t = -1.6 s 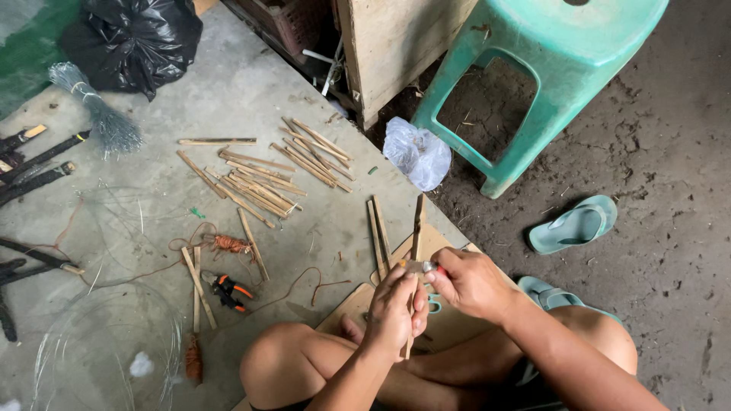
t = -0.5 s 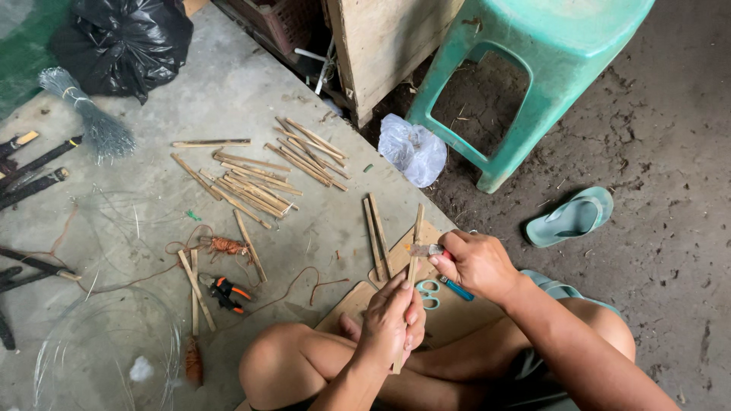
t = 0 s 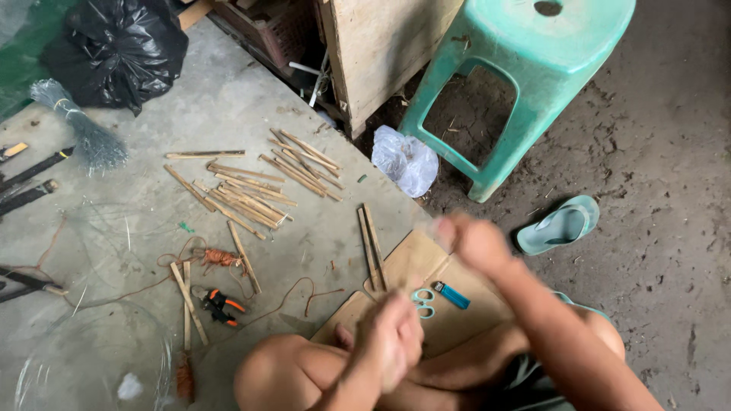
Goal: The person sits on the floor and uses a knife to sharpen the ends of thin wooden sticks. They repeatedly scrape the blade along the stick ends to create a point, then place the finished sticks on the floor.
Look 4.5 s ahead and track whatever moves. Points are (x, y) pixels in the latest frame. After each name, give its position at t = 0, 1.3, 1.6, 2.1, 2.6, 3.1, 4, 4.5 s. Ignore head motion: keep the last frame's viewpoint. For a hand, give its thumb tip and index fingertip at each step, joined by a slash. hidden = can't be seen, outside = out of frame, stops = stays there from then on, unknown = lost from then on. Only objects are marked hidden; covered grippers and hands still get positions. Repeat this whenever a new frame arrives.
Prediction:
red utility knife: (443, 232) (471, 220) (448, 245) (421, 275) (454, 225) (424, 265) (456, 215) (468, 209)
thin wooden stick: (403, 291) (408, 306) (402, 298) (397, 300) (405, 305) (400, 303) (413, 255) (436, 280)
left hand: (404, 293)/(402, 319) (403, 297)/(419, 276) (394, 288)/(416, 269) (386, 286)/(408, 278) (398, 291)/(422, 276) (391, 290)/(409, 270) (408, 294)/(415, 274) (423, 321)/(426, 302)
right hand: (449, 218)/(458, 219) (469, 225)/(480, 234) (443, 252)/(459, 257) (418, 288)/(434, 277) (454, 229)/(440, 231) (425, 270)/(439, 262) (443, 219)/(456, 206) (461, 215)/(472, 214)

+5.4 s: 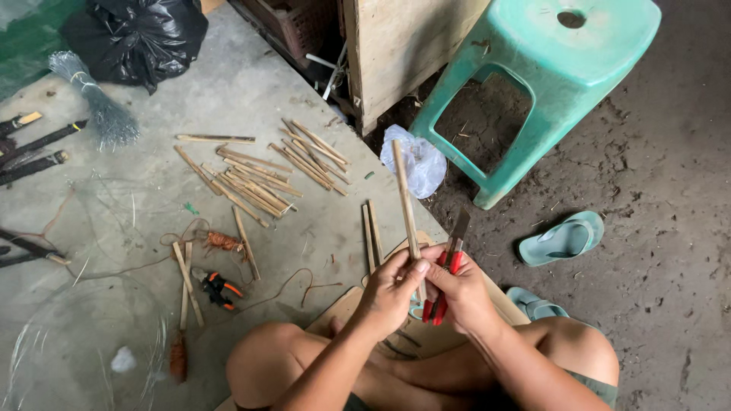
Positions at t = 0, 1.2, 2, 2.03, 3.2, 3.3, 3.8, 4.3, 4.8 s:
red utility knife: (450, 263) (455, 234) (463, 237) (463, 232) (471, 230) (497, 198) (426, 285) (498, 198) (487, 198)
thin wooden stick: (410, 223) (429, 249) (427, 254) (427, 255) (430, 261) (444, 271) (419, 253) (427, 267) (435, 274)
left hand: (424, 260)/(434, 248) (419, 281)/(421, 263) (414, 292)/(414, 272) (415, 294)/(415, 275) (411, 301)/(424, 277) (413, 311)/(430, 287) (399, 280)/(414, 279) (396, 300)/(420, 291) (403, 303)/(422, 291)
right hand: (425, 262)/(422, 256) (447, 245)/(466, 245) (461, 240)/(479, 238) (465, 235)/(482, 233) (470, 229)/(486, 234) (495, 208)/(503, 215) (424, 293)/(438, 285) (498, 203)/(502, 209) (482, 199)/(493, 209)

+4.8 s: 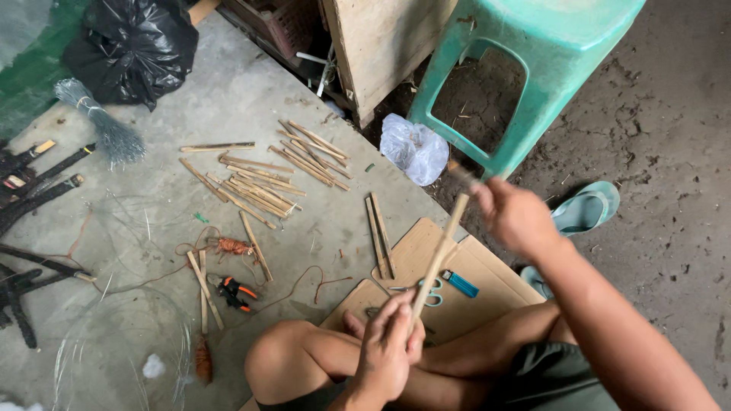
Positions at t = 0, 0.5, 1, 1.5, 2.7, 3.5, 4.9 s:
red utility knife: (476, 186) (425, 288) (499, 161) (441, 252) (469, 213) (477, 200) (443, 273)
thin wooden stick: (433, 269) (410, 250) (421, 269) (401, 245) (403, 256) (418, 261) (371, 245)
left hand: (404, 302)/(423, 288) (392, 288)/(406, 271) (392, 303)/(414, 286) (384, 279)/(406, 262) (384, 286)/(405, 265) (401, 285)/(429, 274) (377, 264)/(374, 262)
right hand: (471, 189)/(485, 196) (419, 298)/(435, 286) (490, 162)/(503, 175) (438, 259)/(438, 256) (460, 212)/(473, 223) (472, 183)/(454, 189) (424, 272)/(428, 280)

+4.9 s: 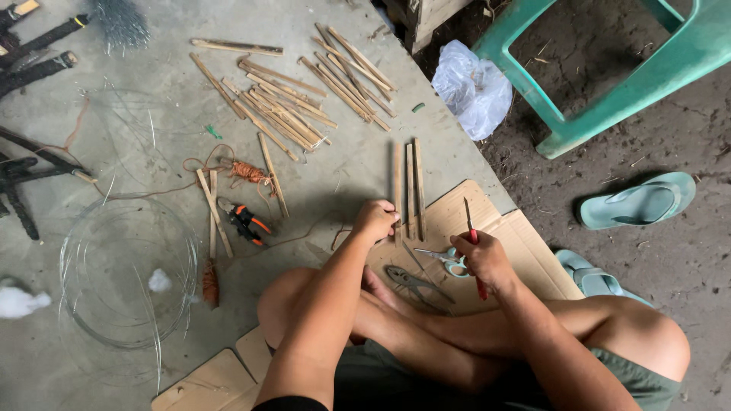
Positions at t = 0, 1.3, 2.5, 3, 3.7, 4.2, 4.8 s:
red utility knife: (474, 242) (497, 227) (595, 152) (482, 237) (570, 186) (476, 246) (526, 201)
thin wooden stick: (410, 191) (447, 189) (490, 217) (480, 200) (524, 224) (478, 198) (498, 204)
left hand: (398, 214)/(396, 210) (425, 217)/(434, 213) (451, 275)/(460, 241) (446, 246)/(454, 224) (473, 267)/(494, 257) (440, 243)/(458, 235) (452, 252)/(474, 234)
right hand: (454, 236)/(455, 246) (486, 228)/(478, 226) (590, 155)/(583, 176) (475, 250)/(491, 247) (539, 178)/(536, 189) (473, 254)/(486, 245) (501, 200)/(504, 204)

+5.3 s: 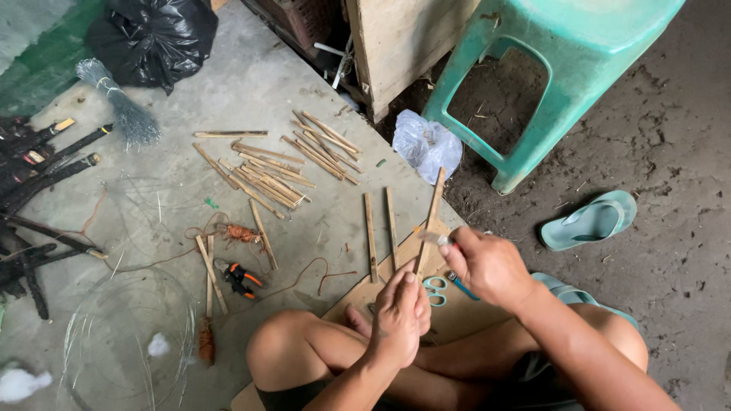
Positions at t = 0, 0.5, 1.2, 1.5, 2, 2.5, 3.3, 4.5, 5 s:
red utility knife: (447, 243) (508, 167) (442, 244) (482, 180) (442, 269) (488, 188) (444, 270) (515, 191) (525, 186)
thin wooden stick: (428, 232) (438, 236) (424, 224) (455, 245) (430, 223) (453, 246) (424, 225) (452, 248) (435, 245)
left hand: (409, 275)/(422, 261) (410, 292)/(426, 272) (412, 275)/(421, 257) (431, 307)/(438, 284) (414, 277)/(424, 271) (430, 307)/(431, 281) (419, 282)/(417, 250) (431, 299)/(436, 271) (404, 289)/(413, 272)
right hand: (441, 252)/(459, 251) (503, 167)/(514, 183) (438, 251)/(457, 250) (483, 186)/(498, 192) (437, 278)/(452, 274) (487, 195)/(500, 199) (444, 277)/(452, 273) (484, 195)/(486, 184) (502, 184)/(525, 175)

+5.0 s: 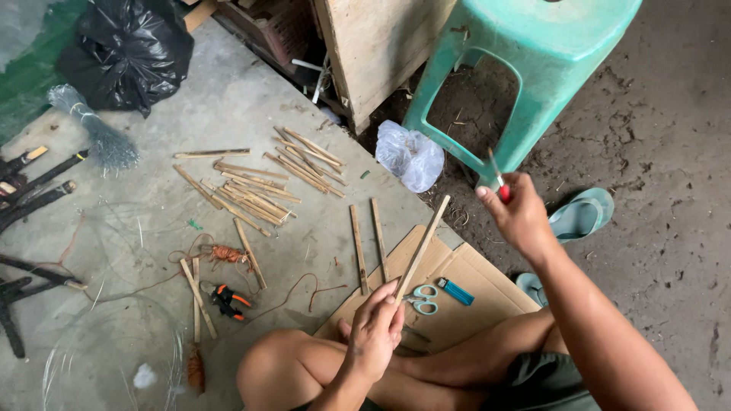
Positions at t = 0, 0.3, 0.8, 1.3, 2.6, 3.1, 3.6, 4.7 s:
red utility knife: (503, 190) (434, 274) (416, 279) (433, 233) (428, 272) (444, 230) (451, 243) (434, 279)
thin wooden stick: (420, 253) (403, 232) (401, 231) (411, 237) (409, 240) (421, 255) (420, 249) (416, 238)
left hand: (393, 300)/(400, 282) (394, 288)/(396, 263) (397, 285)/(399, 258) (403, 293)/(409, 268) (417, 304)/(410, 266) (426, 326)/(417, 279) (421, 317)/(413, 272) (409, 294)/(416, 266)
right hand: (480, 189)/(502, 178) (429, 285)/(440, 279) (411, 288)/(431, 282) (429, 240)/(446, 238) (419, 282)/(436, 275) (439, 236)/(459, 237) (449, 247)/(463, 253) (429, 290)/(451, 286)

